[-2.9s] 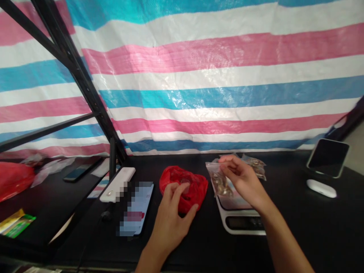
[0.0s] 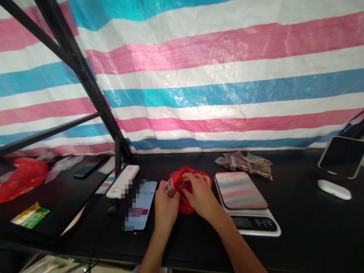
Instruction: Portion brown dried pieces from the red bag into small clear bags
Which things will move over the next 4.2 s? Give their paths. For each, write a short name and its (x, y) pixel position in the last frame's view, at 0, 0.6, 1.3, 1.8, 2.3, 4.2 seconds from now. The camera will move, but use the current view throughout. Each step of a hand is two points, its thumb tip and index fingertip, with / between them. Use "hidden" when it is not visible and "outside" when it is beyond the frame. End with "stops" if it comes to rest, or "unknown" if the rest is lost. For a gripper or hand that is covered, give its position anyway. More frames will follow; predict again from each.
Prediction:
small clear plastic cup: (187, 185) (190, 185) (193, 188) (193, 185) (196, 185) hidden
small clear zip bag: (170, 188) (164, 190) (165, 190) (160, 190) (165, 191) (175, 191)
right hand: (186, 189)/(180, 180) (196, 191)/(185, 177) (202, 189)/(187, 182) (199, 191)/(188, 180) (206, 190)/(192, 178) (190, 181)/(176, 174)

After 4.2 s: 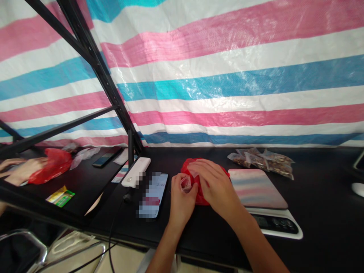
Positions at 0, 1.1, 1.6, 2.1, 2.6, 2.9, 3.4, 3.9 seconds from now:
small clear plastic cup: hidden (202, 170) (187, 183) (196, 180) (203, 177) stops
small clear zip bag: (186, 184) (184, 184) (186, 187) (181, 181) (233, 175) (248, 182) (251, 182) (251, 182)
left hand: (194, 183)/(190, 178) (192, 183)/(188, 178) (194, 182)/(191, 177) (181, 175)/(186, 171) (194, 185)/(197, 176) (213, 198)/(220, 200) (224, 205)/(233, 208) (226, 208)/(235, 211)
right hand: (203, 175)/(188, 167) (208, 173)/(199, 167) (196, 178)/(182, 176) (188, 190)/(183, 171) (233, 176)/(230, 177) (252, 173)/(248, 164) (277, 156)/(266, 154) (271, 159)/(263, 158)

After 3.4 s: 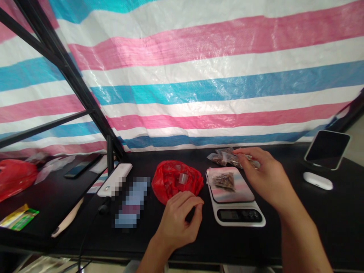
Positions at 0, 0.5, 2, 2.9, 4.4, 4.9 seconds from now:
small clear zip bag: (222, 180) (222, 180) (189, 169) (181, 172) (187, 163) (187, 163)
small clear zip bag: hidden hidden hidden hidden (238, 154) (217, 148)
left hand: (198, 205)/(205, 207) (199, 207)/(206, 209) (184, 161)/(186, 163) (180, 164)/(183, 168) (188, 185)/(185, 171) (190, 177)/(193, 171)
right hand: (240, 155)/(233, 153) (237, 158)/(232, 157) (194, 159)/(193, 163) (182, 164)/(182, 169) (239, 154)/(235, 149) (218, 149)/(219, 143)

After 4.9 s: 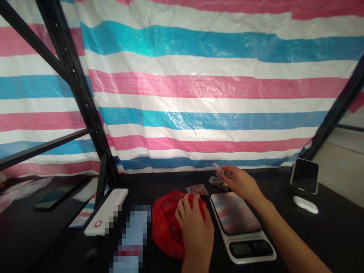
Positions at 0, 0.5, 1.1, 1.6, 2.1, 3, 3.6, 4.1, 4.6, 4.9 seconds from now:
small clear plastic cup: hidden hidden (195, 212) (258, 199) (260, 201) (262, 204) stops
small clear zip bag: (223, 174) (207, 187) (213, 186) stops
small clear zip bag: hidden (249, 184) (249, 184) (249, 184) (238, 184) (209, 185) (204, 202) (202, 198) (205, 197) (198, 196)
left hand: (199, 205)/(200, 197) (209, 209)/(207, 195) (174, 209)/(177, 203) (176, 209)/(178, 203) (183, 205)/(190, 205) (193, 200)/(195, 198) (198, 196)/(197, 203) (197, 198)/(199, 207) (198, 199)/(195, 210) (190, 194)/(193, 199)
right hand: (223, 174)/(222, 168) (207, 184)/(204, 182) (190, 216)/(189, 209) (257, 202)/(248, 193) unknown

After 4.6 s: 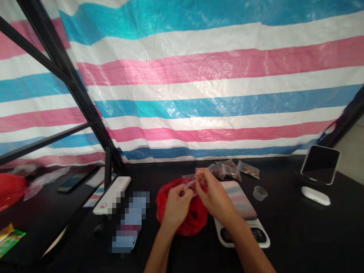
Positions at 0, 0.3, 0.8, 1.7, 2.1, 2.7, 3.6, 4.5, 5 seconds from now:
small clear zip bag: (193, 186) (187, 184) (184, 185) (180, 188) (177, 186) (188, 181) (268, 189) stops
small clear zip bag: (230, 171) (230, 171) (230, 171) (230, 171) (230, 171) (230, 171) (233, 170) (186, 179) (188, 185)
left hand: (190, 187)/(187, 197) (182, 182)/(186, 187) (169, 188)/(170, 182) (184, 193)/(169, 182) (179, 195)/(173, 184) (185, 193)/(178, 179) (201, 211)/(212, 208) (184, 183)/(186, 188) (189, 186)/(192, 187)
right hand: (197, 184)/(194, 180) (195, 176)/(194, 172) (188, 180)/(188, 172) (184, 182)/(182, 175) (185, 180)/(181, 173) (204, 173)/(199, 171) (240, 173)/(236, 176) (203, 179)/(193, 177) (193, 185)/(190, 189)

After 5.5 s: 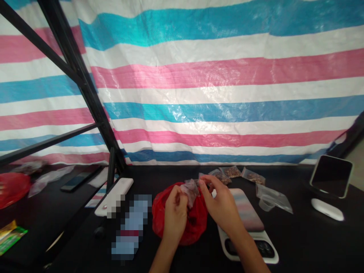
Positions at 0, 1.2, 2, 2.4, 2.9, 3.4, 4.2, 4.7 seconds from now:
small clear zip bag: (191, 191) (175, 190) (275, 192) (276, 195) (277, 199) stops
small clear zip bag: (220, 176) (220, 176) (220, 176) (220, 176) (218, 176) (186, 203) (186, 196) (194, 192)
left hand: (186, 192)/(185, 200) (180, 198)/(178, 182) (180, 195)/(179, 185) (177, 198)/(182, 192) (172, 204)/(179, 199) (177, 194)/(179, 210) (188, 195)/(188, 206) (190, 196)/(189, 207)
right hand: (201, 182)/(200, 181) (186, 183)/(183, 174) (292, 189)/(293, 188) (259, 183)/(254, 178) (219, 175)/(217, 177) (203, 197)/(193, 197) (190, 196)/(185, 188) (200, 187)/(195, 173)

